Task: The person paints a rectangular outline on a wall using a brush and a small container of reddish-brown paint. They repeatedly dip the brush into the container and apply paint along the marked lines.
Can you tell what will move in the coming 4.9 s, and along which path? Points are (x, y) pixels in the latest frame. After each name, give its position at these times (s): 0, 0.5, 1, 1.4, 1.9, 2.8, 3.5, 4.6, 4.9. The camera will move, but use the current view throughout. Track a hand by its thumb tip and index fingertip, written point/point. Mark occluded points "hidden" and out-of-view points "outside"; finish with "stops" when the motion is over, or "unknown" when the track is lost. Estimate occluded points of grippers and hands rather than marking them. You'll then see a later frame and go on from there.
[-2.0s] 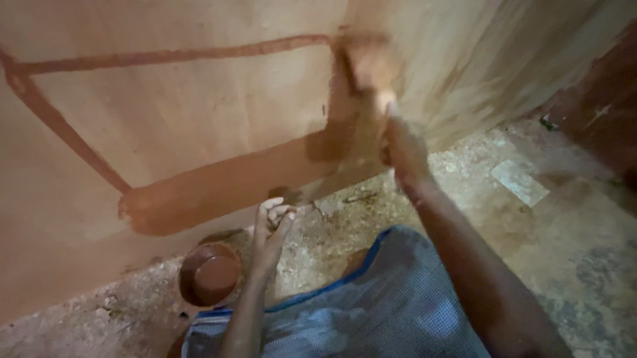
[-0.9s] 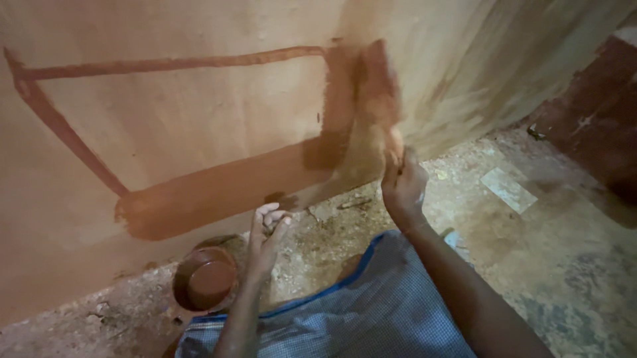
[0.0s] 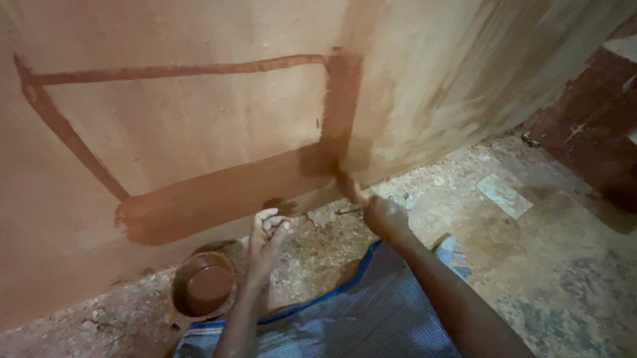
wooden-handled paintbrush: (349, 187) (362, 127) (349, 196) (350, 186) (367, 168) (356, 183) (373, 164) (362, 126) (365, 98)
right hand: (363, 197)/(372, 202) (378, 163)/(378, 172) (361, 212)/(363, 212) (361, 208)/(363, 198) (368, 200)/(374, 193) (365, 207)/(369, 204) (375, 195)/(379, 184) (376, 153)/(372, 164) (378, 142)/(375, 152)

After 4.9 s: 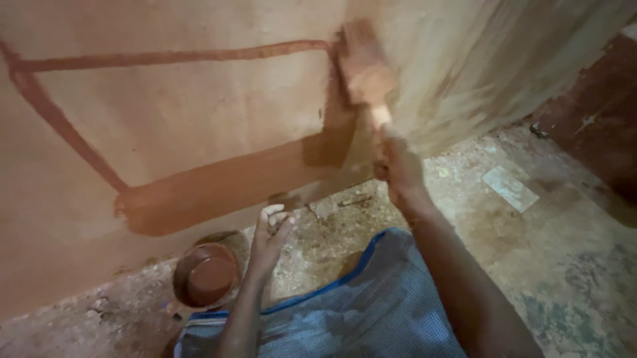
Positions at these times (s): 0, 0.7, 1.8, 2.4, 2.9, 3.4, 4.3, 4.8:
wooden-handled paintbrush: (372, 87) (378, 99) (231, 288) (236, 292) (256, 309) (245, 293) (275, 269) (274, 240)
left hand: (290, 220)/(283, 207) (289, 221)/(282, 209) (248, 299)/(256, 296) (254, 299)/(264, 297) (273, 299)/(283, 298) (273, 304)/(284, 302) (293, 289)/(291, 294) (142, 225)/(135, 219)
right hand: (385, 134)/(380, 145) (386, 152)/(380, 156) (288, 307)/(276, 284) (298, 299)/(290, 283) (313, 308)/(307, 292) (282, 309)/(266, 296) (293, 302)/(288, 269) (290, 259)/(284, 242)

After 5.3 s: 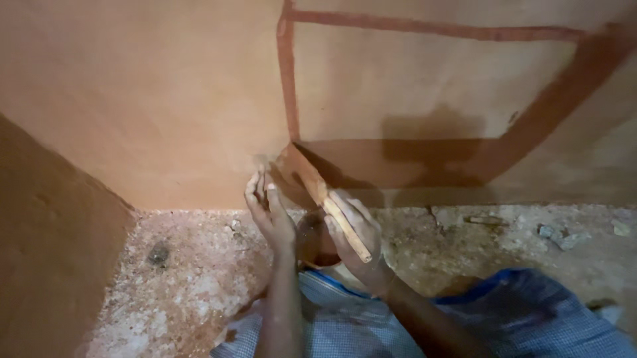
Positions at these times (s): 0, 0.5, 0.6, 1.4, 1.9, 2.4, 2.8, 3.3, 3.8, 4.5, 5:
wooden-handled paintbrush: (321, 194) (321, 191) (323, 193) (338, 192) (308, 194) (337, 197) (316, 196) (350, 196) (323, 196) (365, 196) (331, 195)
left hand: (271, 188)/(259, 175) (270, 187)/(257, 176) (269, 186)/(257, 175) (267, 187)/(255, 177) (256, 186)/(252, 177) (252, 189)/(252, 179) (257, 187)/(257, 179) (260, 187)/(258, 180) (262, 187)/(262, 180) (265, 188)/(265, 180) (270, 185)/(268, 178)
right hand: (330, 218)/(336, 195) (327, 216)/(334, 192) (327, 218)/(334, 194) (336, 217)/(349, 196) (303, 221)/(317, 196) (326, 221)/(345, 198) (311, 222)/(327, 199) (338, 220)/(359, 199) (318, 220)/(334, 196) (354, 221)/(373, 198) (325, 220)/(340, 196)

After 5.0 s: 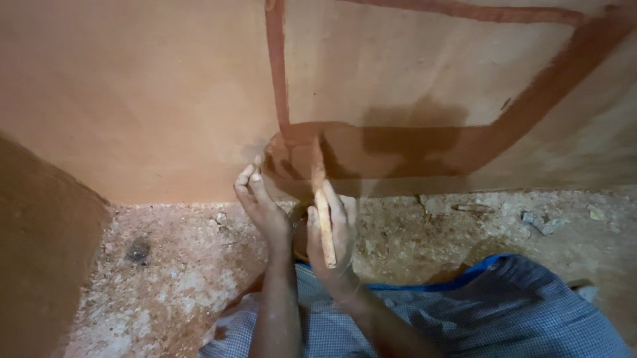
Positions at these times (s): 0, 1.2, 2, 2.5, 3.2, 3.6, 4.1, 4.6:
wooden-handled paintbrush: (318, 183) (350, 182) (377, 184) (353, 186) (383, 183) (354, 187) (393, 183) (357, 186)
left hand: (254, 176)/(253, 168) (272, 178)/(271, 168) (277, 178)/(276, 170) (280, 178)/(278, 170) (300, 182)/(299, 165) stops
right hand: (313, 209)/(328, 183) (340, 207)/(359, 184) (369, 210)/(385, 187) (346, 212)/(362, 187) (372, 208)/(389, 187) (347, 213)/(364, 189) (384, 209)/(399, 187) (351, 212)/(367, 188)

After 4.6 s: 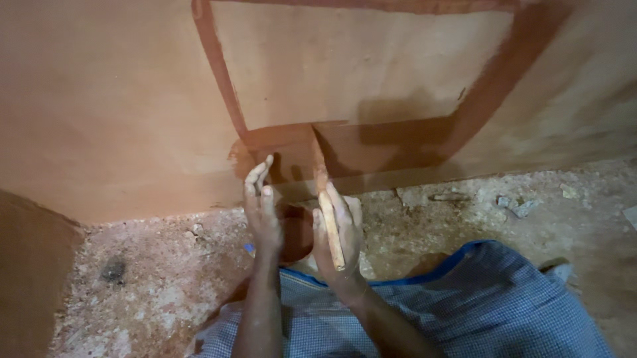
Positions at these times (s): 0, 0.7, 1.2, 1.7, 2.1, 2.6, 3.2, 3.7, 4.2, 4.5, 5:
wooden-handled paintbrush: (321, 183) (341, 181) (276, 198) (264, 209) (285, 206) (271, 214) (288, 207) (295, 202) (270, 203) (316, 200) (307, 186)
left hand: (267, 186)/(264, 164) (271, 188)/(266, 167) (184, 203)/(199, 189) (183, 204)/(200, 192) (184, 202)/(199, 190) (184, 201)/(202, 193) (187, 201)/(200, 191) (182, 202)/(199, 190) (186, 203)/(202, 191) (188, 200)/(204, 189) (193, 201)/(207, 194)
right hand: (317, 210)/(332, 184) (334, 206)/(350, 183) (283, 232)/(287, 203) (270, 240)/(276, 217) (283, 236)/(291, 215) (275, 245)/(281, 221) (284, 233)/(292, 214) (285, 226)/(297, 206) (264, 224)/(274, 208) (300, 218)/(315, 201) (300, 213)/(311, 195)

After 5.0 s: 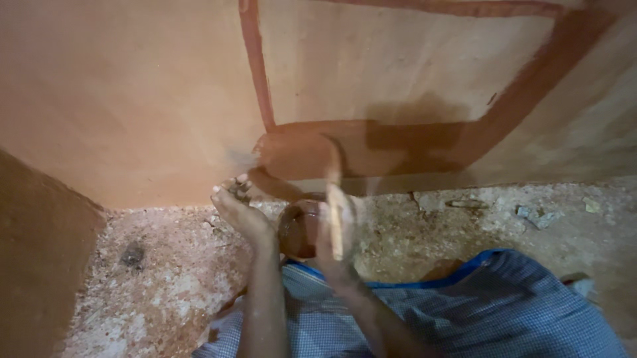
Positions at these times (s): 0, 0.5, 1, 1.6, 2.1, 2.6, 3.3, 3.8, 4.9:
wooden-handled paintbrush: (333, 184) (283, 184) (415, 179) (520, 187) (504, 178) (512, 180) (515, 180) (515, 180) (506, 177)
left hand: (218, 192)/(231, 186) (219, 190)/(233, 182) (234, 187)/(248, 184) (301, 194)/(305, 192) (400, 245)/(390, 234) (400, 248)/(392, 237) (390, 245)/(375, 230) (420, 197)/(411, 171) (406, 214)/(397, 188)
right hand: (324, 209)/(337, 193) (286, 214)/(292, 192) (407, 200)/(416, 182) (507, 198)/(524, 182) (489, 207)/(505, 186) (504, 203)/(521, 185) (510, 203)/(524, 188) (504, 207)/(517, 189) (506, 205)/(514, 182)

